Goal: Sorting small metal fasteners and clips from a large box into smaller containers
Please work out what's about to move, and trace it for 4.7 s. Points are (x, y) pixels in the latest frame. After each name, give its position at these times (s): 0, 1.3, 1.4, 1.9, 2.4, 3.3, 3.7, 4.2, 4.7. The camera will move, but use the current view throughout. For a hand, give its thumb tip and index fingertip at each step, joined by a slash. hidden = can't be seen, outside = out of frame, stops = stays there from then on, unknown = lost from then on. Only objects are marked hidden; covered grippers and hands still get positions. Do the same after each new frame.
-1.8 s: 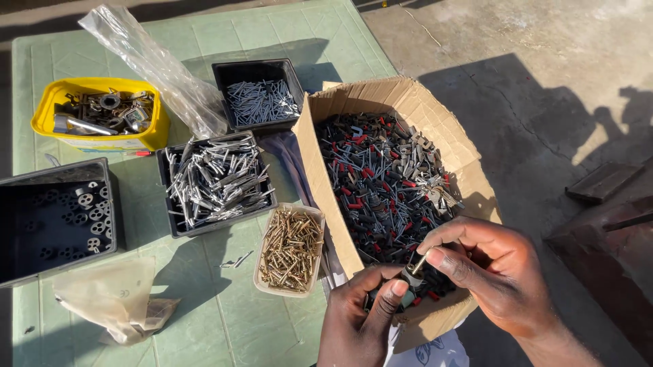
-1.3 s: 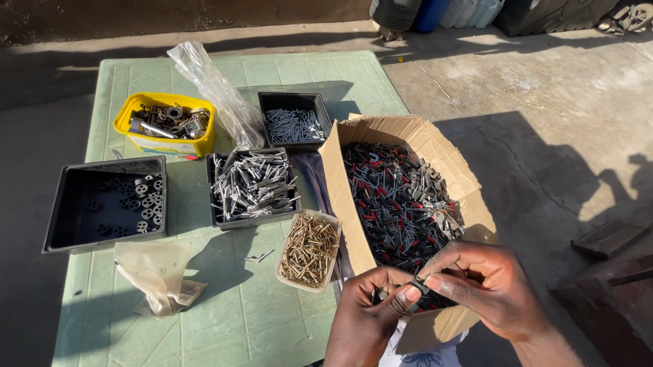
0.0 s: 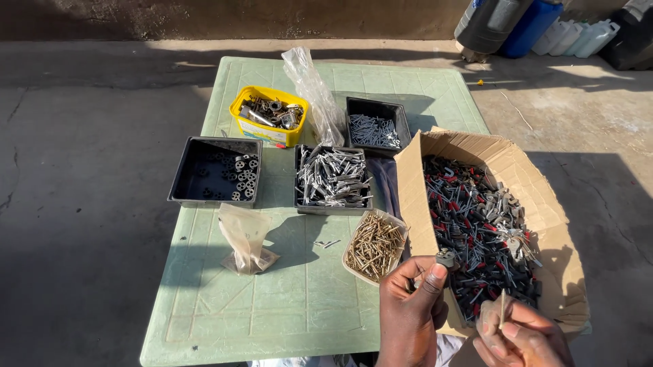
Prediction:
small round metal fitting: (446, 259) (518, 273) (537, 271) (492, 295) (470, 286) hidden hidden hidden hidden
thin silver metal pin: (502, 308) (552, 299) (568, 299) (548, 307) (530, 314) hidden hidden (426, 273) (434, 233)
left hand: (443, 265)/(446, 275) (438, 282)/(430, 295) (417, 263)/(415, 276) (483, 287)/(498, 292) (456, 278)/(466, 289) (438, 309)/(464, 265) (449, 308)/(459, 267) (401, 280)/(403, 264) (364, 261)/(355, 258)
right hand: (503, 321)/(490, 332) (520, 280)/(499, 259) (540, 281)/(518, 260) (486, 305)/(481, 272) (491, 298)/(484, 275) (478, 297)/(472, 295) (475, 296)/(482, 301) (420, 273)/(425, 279) (431, 241)/(442, 246)

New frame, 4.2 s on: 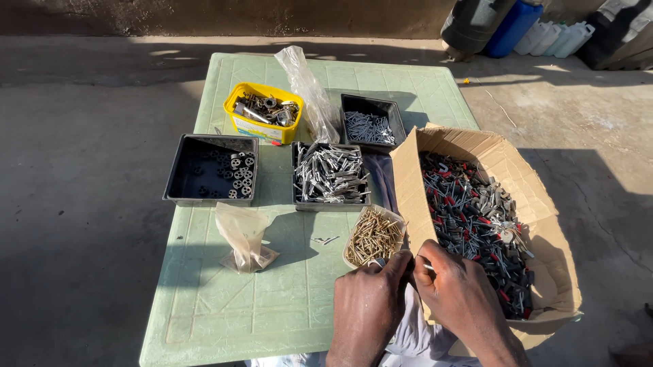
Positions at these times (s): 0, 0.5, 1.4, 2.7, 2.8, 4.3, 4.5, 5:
small round metal fitting: hidden hidden (356, 243) (352, 217) (278, 176) hidden hidden hidden
thin silver metal pin: (428, 267) (435, 228) (412, 205) hidden hidden (534, 255) (535, 235) hidden
left hand: (405, 274)/(406, 258) (367, 257)/(357, 254) (351, 256)/(359, 235) (322, 231)/(340, 256) (321, 235)/(338, 254) (404, 254)/(391, 218) (401, 257)/(395, 223) (405, 256)/(400, 217)
right hand: (423, 267)/(428, 273) (433, 236)/(444, 240) (399, 204)/(416, 220) (347, 222)/(345, 220) (275, 187)/(271, 176) (552, 270)/(537, 255) (549, 246)/(539, 241) (509, 247)/(506, 252)

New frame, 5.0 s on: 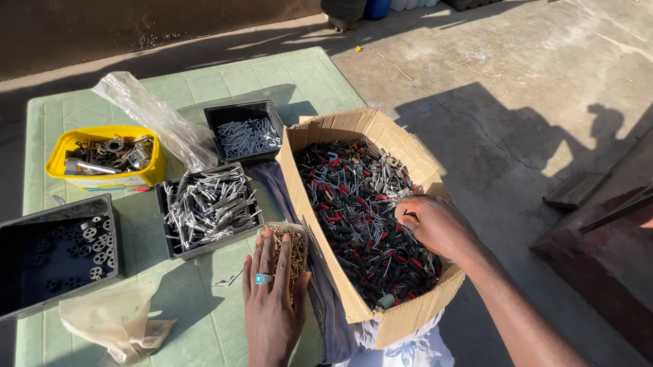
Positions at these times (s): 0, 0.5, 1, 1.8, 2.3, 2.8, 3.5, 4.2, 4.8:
thin silver metal pin: hidden hidden hidden hidden hidden (416, 192) (392, 194) (371, 195) hidden
left hand: (306, 273)/(285, 237) (286, 267)/(266, 242) (391, 301)/(387, 289) (385, 269)/(357, 229) (379, 266)/(385, 256) (379, 269)/(359, 230) (371, 276)/(367, 238) (375, 297)/(368, 243) (374, 300)/(366, 242)
right hand: (406, 218)/(405, 224) (409, 237)/(402, 222) (428, 219)/(432, 223) (402, 246)/(401, 236) (379, 270)/(374, 268) (434, 197)/(425, 200) (415, 178)/(403, 178) (380, 189)/(382, 201) (394, 225)/(403, 217)

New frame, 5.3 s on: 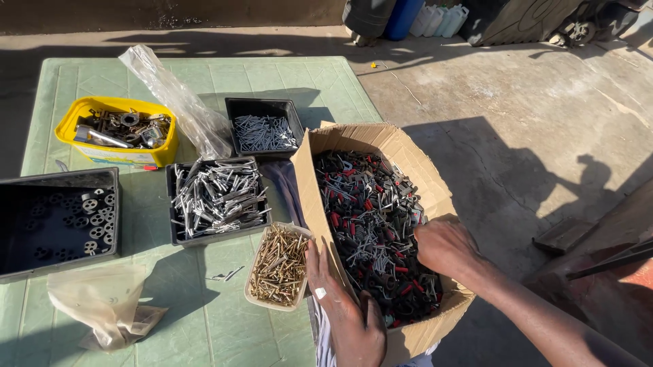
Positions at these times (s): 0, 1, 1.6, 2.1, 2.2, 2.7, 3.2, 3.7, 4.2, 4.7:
right hand: (436, 243)/(434, 250) (414, 247)/(428, 249) (434, 245)/(436, 254) (434, 248)/(427, 248) (425, 251)/(426, 261) (412, 228)/(419, 240) (411, 253)/(397, 249) (410, 248)/(393, 239) (419, 253)/(416, 252) (416, 253)/(412, 256)

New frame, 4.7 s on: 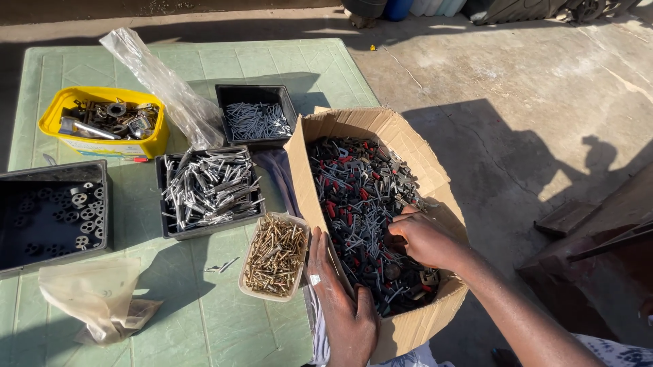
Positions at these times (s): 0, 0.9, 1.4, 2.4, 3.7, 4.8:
left hand: (358, 292)/(321, 235) (362, 295)/(323, 236) (360, 294)/(321, 235) (359, 284)/(326, 234) (373, 252)/(377, 252) (364, 257)/(360, 292)
right hand: (413, 241)/(409, 244) (415, 248)/(416, 243) (422, 242)/(414, 247) (419, 241)/(415, 242) (412, 232)/(403, 218) (428, 263)/(421, 265)

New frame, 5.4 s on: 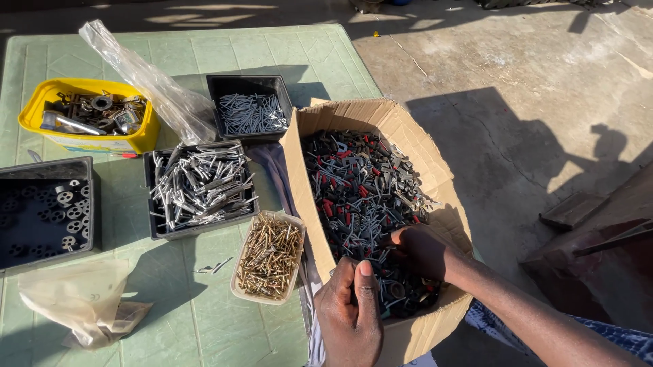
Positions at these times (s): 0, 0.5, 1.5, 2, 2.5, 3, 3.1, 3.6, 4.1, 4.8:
left hand: (362, 267)/(362, 298) (365, 274)/(362, 302) (368, 279)/(362, 309) (363, 280)/(360, 309) (363, 280)/(363, 307) (364, 279)/(362, 309) (362, 279)/(356, 313) (363, 240)/(376, 239) (369, 242)/(384, 238) (331, 252)/(355, 273)
right hand: (385, 247)/(395, 246) (402, 258)/(419, 263) (404, 247)/(421, 252) (395, 259)/(412, 256) (387, 255)/(410, 256) (396, 240)/(397, 246) (400, 235)/(393, 245) (406, 240)/(398, 232) (400, 244)/(389, 243) (401, 268)/(400, 275)

